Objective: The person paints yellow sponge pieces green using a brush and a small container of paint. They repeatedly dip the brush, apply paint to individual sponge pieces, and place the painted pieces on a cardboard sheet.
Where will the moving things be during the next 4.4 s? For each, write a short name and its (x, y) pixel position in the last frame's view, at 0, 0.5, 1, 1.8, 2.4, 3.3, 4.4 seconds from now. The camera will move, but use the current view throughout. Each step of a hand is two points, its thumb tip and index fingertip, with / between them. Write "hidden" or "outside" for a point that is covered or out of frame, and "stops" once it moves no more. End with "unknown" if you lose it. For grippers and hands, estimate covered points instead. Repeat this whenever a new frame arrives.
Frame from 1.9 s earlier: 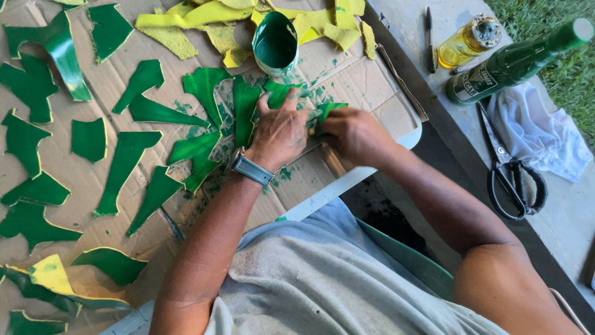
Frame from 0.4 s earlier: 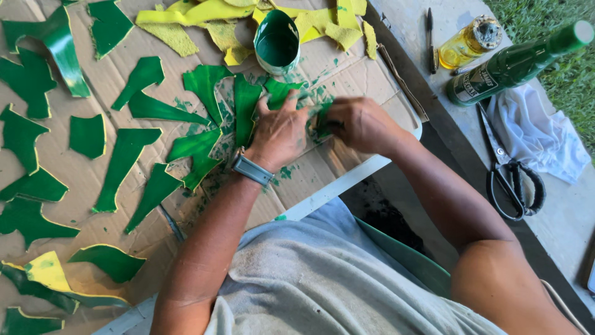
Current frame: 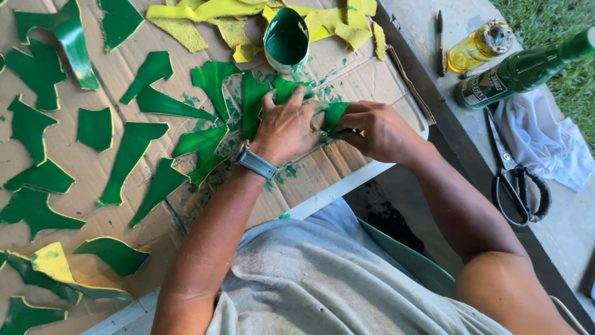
green paint-soaked sponge applicator: (346, 133) (333, 117) (368, 103) (372, 111) (330, 130) (400, 79) (382, 70)
left hand: (314, 135)/(318, 104) (310, 130)/(310, 85) (314, 137)/(314, 100) (314, 136)/(317, 100) (309, 133)/(314, 88) (314, 136)/(313, 98) (226, 181)/(191, 125)
right hand: (344, 140)/(337, 128) (336, 122)/(334, 115) (357, 108)/(355, 102) (370, 116)/(366, 110) (331, 131)/(331, 126) (394, 82)/(393, 75) (379, 70)/(378, 71)

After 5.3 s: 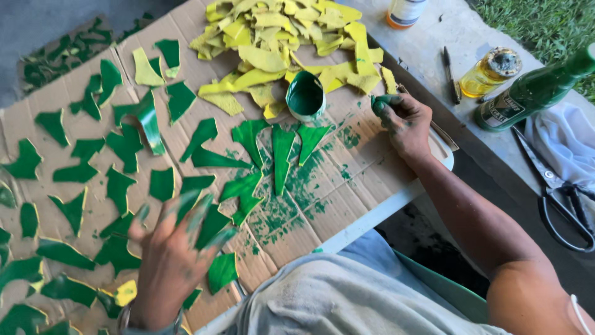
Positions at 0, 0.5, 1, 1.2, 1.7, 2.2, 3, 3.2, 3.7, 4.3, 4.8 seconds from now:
green paint-soaked sponge applicator: (382, 105) (386, 101) (385, 99) (381, 101) (386, 97) (419, 93) (395, 105) (395, 104) (396, 98) (392, 97) (391, 95)
notched sponge piece, yellow or green: hidden hidden outside outside outside (379, 145) (372, 142) (373, 141) (374, 139) (380, 139) (376, 135)
left hand: (222, 245)/(206, 206) (282, 63)/(280, 44) (301, 22)/(300, 13) (299, 19)/(300, 22) outside (353, 134)/(353, 127) (357, 159)/(359, 142) (367, 161)/(357, 136) (364, 159)/(365, 150) (368, 175)/(373, 161) (368, 141)/(353, 110)
right hand: (381, 106)/(379, 103) (385, 103)/(384, 102) (384, 102)/(383, 100) (379, 103)/(378, 101) (387, 100)/(386, 96) (422, 92)/(420, 90) (398, 102)/(397, 100) (397, 101)/(397, 99) (398, 97)/(396, 95) (395, 93)/(394, 91) (393, 94)/(393, 93)

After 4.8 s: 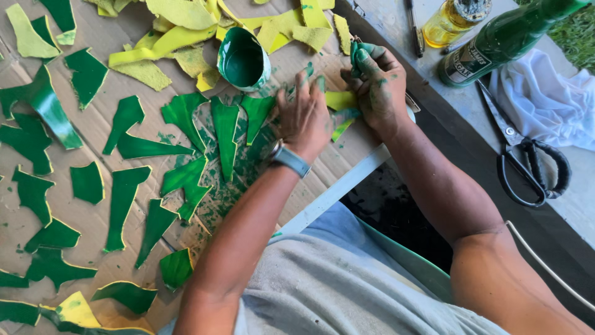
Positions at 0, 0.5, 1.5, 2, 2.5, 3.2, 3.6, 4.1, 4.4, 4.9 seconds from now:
green paint-soaked sponge applicator: (359, 55) (354, 53) (345, 59) (347, 59) (363, 49) (354, 55) (351, 57) (354, 56) (381, 47) (426, 11)
notched sponge piece, yellow or green: (342, 106) (338, 110) (343, 112) (344, 114) (348, 112) (346, 112) (347, 114) (343, 108) (353, 98) (363, 121)
left hand: (334, 113)/(314, 77) (322, 100)/(318, 71) (332, 160)/(330, 132) (338, 166)/(339, 134) (347, 123)/(349, 111) (347, 133)/(340, 107) (338, 137)/(327, 100) (332, 95)/(325, 70) (348, 109)/(348, 88) (350, 122)/(354, 111)
right hand: (361, 54)/(360, 53) (358, 53)/(358, 51) (346, 57)/(346, 56) (347, 56)/(346, 55) (370, 42)/(364, 35) (358, 53)/(358, 48) (353, 54)/(354, 52) (357, 54)/(357, 51) (385, 40)/(391, 38) (432, 4)/(440, 2)

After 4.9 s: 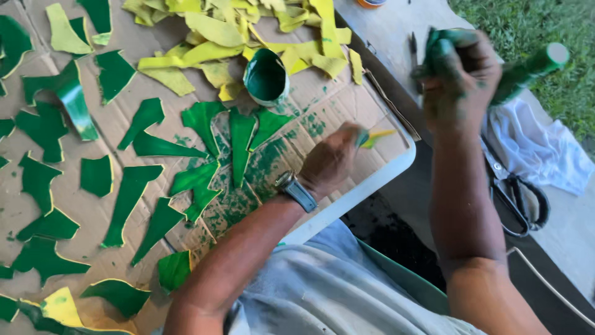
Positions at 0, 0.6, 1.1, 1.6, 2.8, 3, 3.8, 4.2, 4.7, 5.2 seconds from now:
green paint-soaked sponge applicator: (439, 47) (496, 12) (381, 60) (355, 77) (351, 81) (359, 77) (363, 69) (357, 74) stops
notched sponge piece, yellow or green: (376, 138) (403, 114) (347, 136) (346, 134) (348, 136) (351, 135) (348, 133) stops
left hand: (363, 138)/(368, 127) (330, 145)/(318, 128) (327, 139)/(317, 127) (343, 159)/(321, 115) (339, 172)/(332, 142) (334, 161)/(338, 147) (344, 163)/(349, 129) (353, 148)/(336, 98) (347, 150)/(328, 118) (342, 155)/(335, 120)
right hand: (444, 41)/(451, 40) (500, 28)/(492, 33) (383, 58)/(384, 56) (358, 75)/(357, 71) (352, 78)/(352, 76) (360, 73)/(360, 72) (371, 67)/(366, 62) (364, 70)/(361, 67) stops

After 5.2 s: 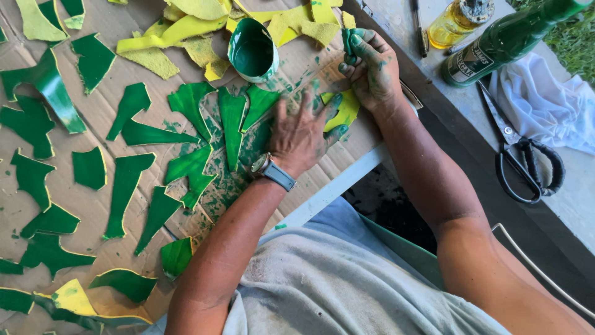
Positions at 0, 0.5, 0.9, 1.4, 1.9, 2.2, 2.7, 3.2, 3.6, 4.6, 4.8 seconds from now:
green paint-soaked sponge applicator: (351, 44) (349, 44) (352, 43) (350, 43) (354, 41) (387, 25) outside outside outside outside outside
notched sponge piece, yellow or green: (343, 110) (339, 108) (342, 109) (342, 105) (340, 107) (358, 107) (376, 98) (372, 107) (336, 99) (365, 237) (351, 194)
left hand: (339, 134)/(330, 97) (335, 130)/(300, 85) (338, 116)/(313, 79) (331, 86)/(330, 87) (324, 67)/(319, 101) (336, 108)/(334, 68) (346, 105)/(342, 99) (366, 98)/(357, 86) (392, 84)/(401, 79) (357, 235)/(369, 252) (332, 191)/(340, 179)
right hand: (357, 38)/(355, 37) (357, 39)/(355, 37) (357, 39)/(355, 37) (358, 38)/(355, 37) (362, 36)/(359, 34) (393, 24)/(396, 9) outside outside outside outside outside

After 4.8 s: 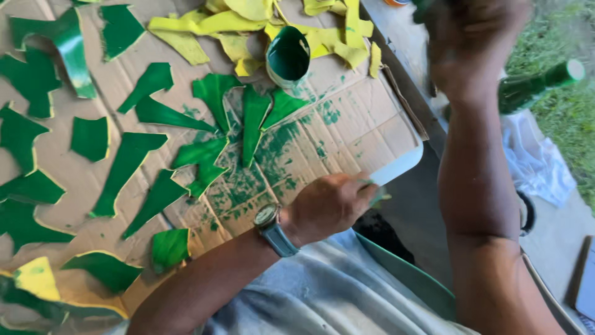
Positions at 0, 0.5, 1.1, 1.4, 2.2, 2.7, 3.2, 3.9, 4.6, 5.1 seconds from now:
green paint-soaked sponge applicator: (423, 9) (372, 66) (327, 116) (326, 119) (328, 133) (342, 117) (326, 141) (353, 132) (347, 99) (339, 122)
notched sponge piece, yellow or green: (379, 196) (329, 140) (328, 138) (327, 135) (327, 125) (330, 136) (328, 122) (330, 132) (332, 133) (327, 130)
left hand: (361, 192)/(369, 182) (317, 166)/(314, 141) (306, 160)/(310, 138) (303, 157)/(301, 120) (305, 155)/(307, 124) (310, 157)/(308, 124) (303, 155)/(304, 117) (309, 159)/(309, 123) (305, 159)/(311, 122) (307, 155)/(306, 119)
right hand: (445, 0)/outside (298, 42)/(290, 36) (330, 122)/(326, 117) (331, 127)/(333, 123) (338, 136)/(333, 127) (342, 119)/(336, 114) (332, 147)/(330, 140) (351, 142)/(346, 135) (347, 108)/(344, 101) (349, 126)/(342, 113)

